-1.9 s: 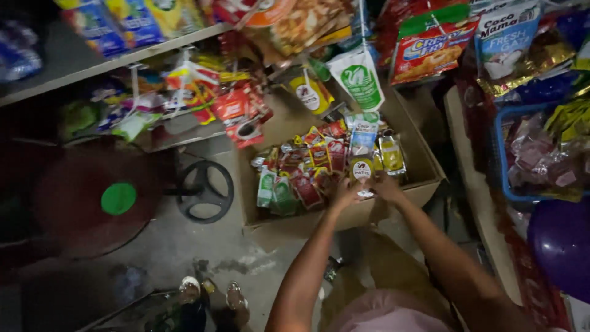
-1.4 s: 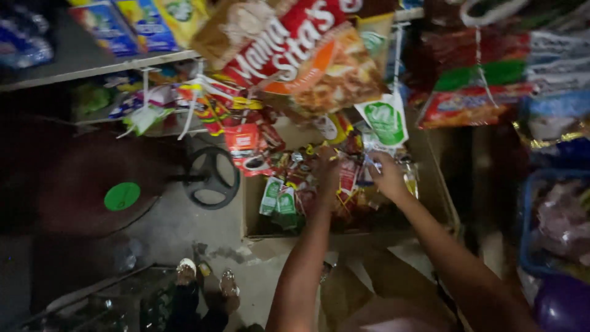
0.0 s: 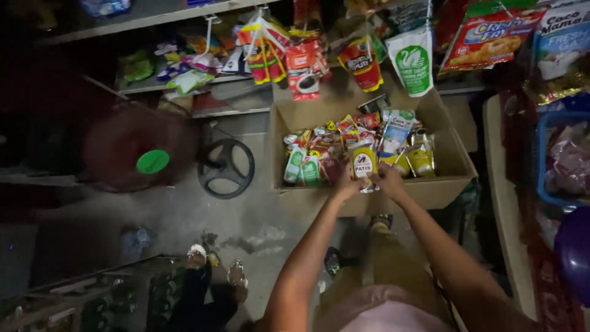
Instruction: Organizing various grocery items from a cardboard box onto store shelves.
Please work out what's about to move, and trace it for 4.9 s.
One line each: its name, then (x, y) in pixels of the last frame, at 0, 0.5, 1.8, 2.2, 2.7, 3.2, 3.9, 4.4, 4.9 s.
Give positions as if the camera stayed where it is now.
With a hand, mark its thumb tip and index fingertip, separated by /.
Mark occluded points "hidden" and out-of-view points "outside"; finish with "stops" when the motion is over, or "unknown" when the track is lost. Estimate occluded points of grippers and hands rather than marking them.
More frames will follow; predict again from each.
yellow Patis fish sauce pouch: (363, 166) (406, 162) (413, 161) stops
red and yellow Datu Puti pouch: (256, 55) (256, 55) (244, 48) (240, 96) (284, 150) (299, 152) hidden hidden hidden
red and yellow Datu Puti pouch: hidden hidden hidden (250, 49) (250, 49) (250, 49) (227, 68) (239, 92) (302, 150)
left hand: (368, 178)/(361, 158) (410, 190)/(400, 170) (284, 88)/(281, 82) (277, 116)/(275, 105) (306, 162)/(302, 150) (317, 168)/(316, 159) (271, 109)/(273, 104) (279, 120)/(278, 114) (328, 172)/(323, 159)
right hand: (368, 174)/(371, 171) (409, 181)/(417, 172) (280, 77)/(291, 71) (281, 104)/(286, 103) (305, 157)/(313, 149) (323, 172)/(332, 165) (263, 96)/(269, 91) (277, 109)/(281, 106) (326, 165)/(331, 156)

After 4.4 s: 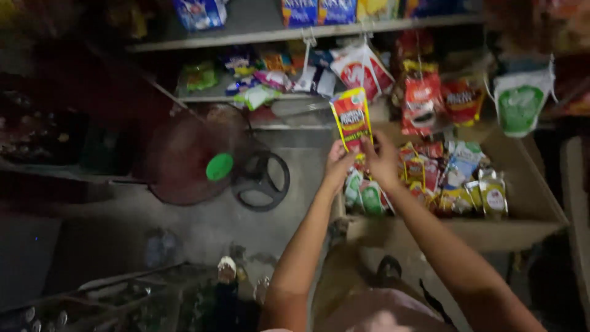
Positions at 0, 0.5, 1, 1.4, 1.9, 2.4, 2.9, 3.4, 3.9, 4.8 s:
red and yellow Datu Puti pouch: (353, 124) (401, 188) (405, 178) hidden hidden hidden hidden hidden hidden hidden
red and white soy sauce pouch: (356, 72) (356, 72) (356, 72) (356, 72) (337, 90) (341, 125) (356, 166) (374, 189) (367, 194) (367, 194)
red and white soy sauce pouch: hidden hidden hidden hidden hidden (339, 83) (339, 83) (339, 83) (339, 83) (334, 109)
left hand: (356, 148)/(353, 141) (396, 204)/(387, 190) (398, 195)/(394, 184) (351, 137)/(341, 126) (344, 117)/(340, 116) (344, 135)/(338, 131) (354, 169)/(349, 165) (375, 198)/(371, 189) (351, 155)/(346, 142) (338, 126)/(338, 119)
right hand: (363, 139)/(365, 135) (403, 200)/(407, 190) (398, 202)/(398, 188) (354, 145)/(368, 123) (347, 111)/(353, 100) (353, 134)/(358, 123) (365, 173)/(369, 163) (382, 199)/(382, 190) (355, 157)/(356, 149) (344, 123)/(347, 121)

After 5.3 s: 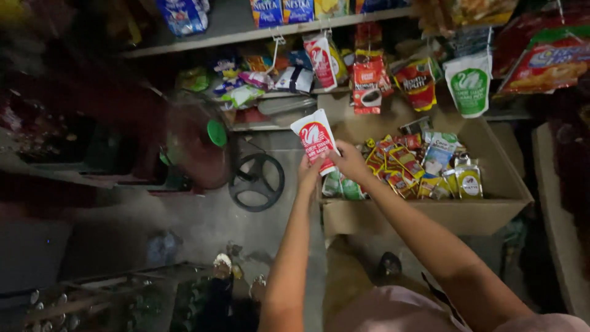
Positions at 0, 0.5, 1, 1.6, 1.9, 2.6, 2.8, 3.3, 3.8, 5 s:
red and white soy sauce pouch: (316, 141) (358, 190) (370, 193) stops
red and white soy sauce pouch: (321, 61) (321, 61) (321, 61) (322, 65) (319, 78) (351, 164) (376, 174) (393, 184) (408, 177) (408, 177)
yellow Patis fish sauce pouch: hidden hidden hidden hidden (329, 68) (329, 68) (329, 68) (329, 68) (329, 68) (320, 98)
left hand: (322, 154)/(319, 148) (363, 194)/(359, 181) (340, 129)/(332, 117) (330, 98)/(333, 95) (324, 109)/(326, 103) (348, 180)/(347, 170) (370, 189)/(370, 180) (390, 196)/(388, 191) (342, 115)/(335, 102) (319, 117)/(318, 114)
right hand: (328, 152)/(327, 149) (360, 196)/(362, 194) (347, 136)/(351, 124) (338, 91)/(341, 89) (330, 97)/(332, 100) (361, 175)/(363, 176) (381, 188)/(382, 186) (392, 194)/(393, 191) (341, 117)/(351, 102) (324, 108)/(330, 107)

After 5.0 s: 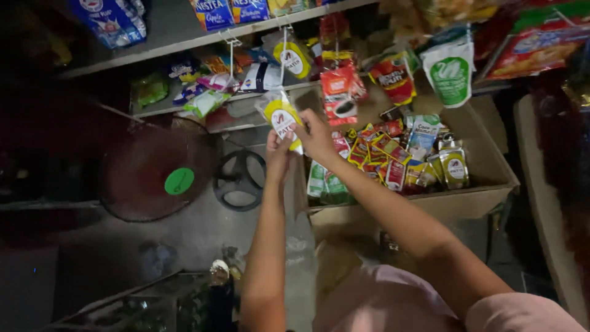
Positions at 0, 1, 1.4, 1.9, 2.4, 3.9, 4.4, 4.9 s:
yellow Patis fish sauce pouch: (283, 122) (465, 171) (463, 167) (463, 167) (463, 167) hidden hidden hidden
yellow Patis fish sauce pouch: (292, 59) (292, 59) (292, 59) (292, 59) (295, 99) hidden (446, 172) (446, 172)
left hand: (289, 133)/(287, 128) (453, 191)/(447, 179) (394, 175)/(393, 163) (303, 106)/(295, 98) (303, 109)/(301, 104) (434, 180)/(432, 165) (326, 129)/(319, 115) (310, 91)/(307, 83)
right hand: (292, 125)/(298, 122) (462, 190)/(472, 179) (396, 174)/(393, 165) (307, 105)/(324, 84) (313, 107)/(315, 97) (429, 174)/(427, 164) (325, 128)/(334, 109) (310, 84)/(321, 69)

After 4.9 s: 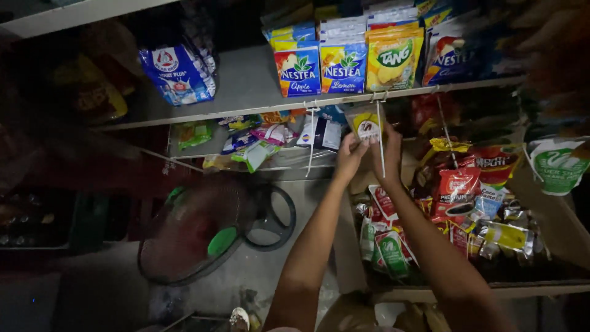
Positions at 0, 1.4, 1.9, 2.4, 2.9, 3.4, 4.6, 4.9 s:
yellow Patis fish sauce pouch: (367, 129) (489, 268) (525, 283) hidden hidden hidden hidden hidden
yellow Patis fish sauce pouch: hidden (389, 135) (389, 135) (389, 135) (389, 135) (389, 131) (399, 225) (429, 232)
left hand: (366, 141)/(361, 130) (455, 253)/(447, 241) (493, 272)/(494, 258) (411, 210)/(419, 196) (371, 127)/(353, 112) (367, 134)/(368, 131) (370, 111)/(373, 104) (394, 185)/(395, 173)
right hand: (373, 138)/(385, 122) (475, 262)/(475, 249) (493, 278)/(490, 265) (421, 210)/(416, 199) (386, 142)/(414, 118) (379, 132)/(396, 117) (385, 230)/(394, 217) (408, 237)/(411, 224)

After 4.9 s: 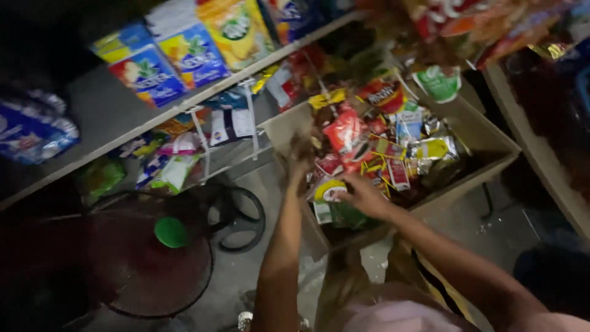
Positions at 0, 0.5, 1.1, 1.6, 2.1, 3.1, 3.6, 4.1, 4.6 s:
yellow Patis fish sauce pouch: (330, 192) (432, 163) hidden hidden hidden hidden hidden hidden hidden
red Great Taste coffee sachet: (348, 138) (348, 138) (348, 138) (333, 155) (341, 211) hidden hidden (301, 186) hidden
red and cream sachet with dark stripe: hidden hidden hidden hidden (322, 118) (335, 125) (335, 144) (327, 187) (309, 171)
left hand: (313, 151)/(310, 139) (422, 168)/(418, 160) (368, 152)/(354, 142) (313, 149)/(295, 133) (333, 202)/(321, 189) (319, 158)/(314, 151) (333, 170)/(317, 152) (329, 202)/(316, 188) (315, 182)/(304, 174)
right hand: (335, 196)/(335, 183) (429, 164)/(423, 160) (394, 155)/(390, 154) (336, 143)/(330, 133) (351, 199)/(351, 194) (363, 125)/(356, 110) (361, 170)/(357, 145) (343, 200)/(342, 184) (337, 175)/(331, 167)

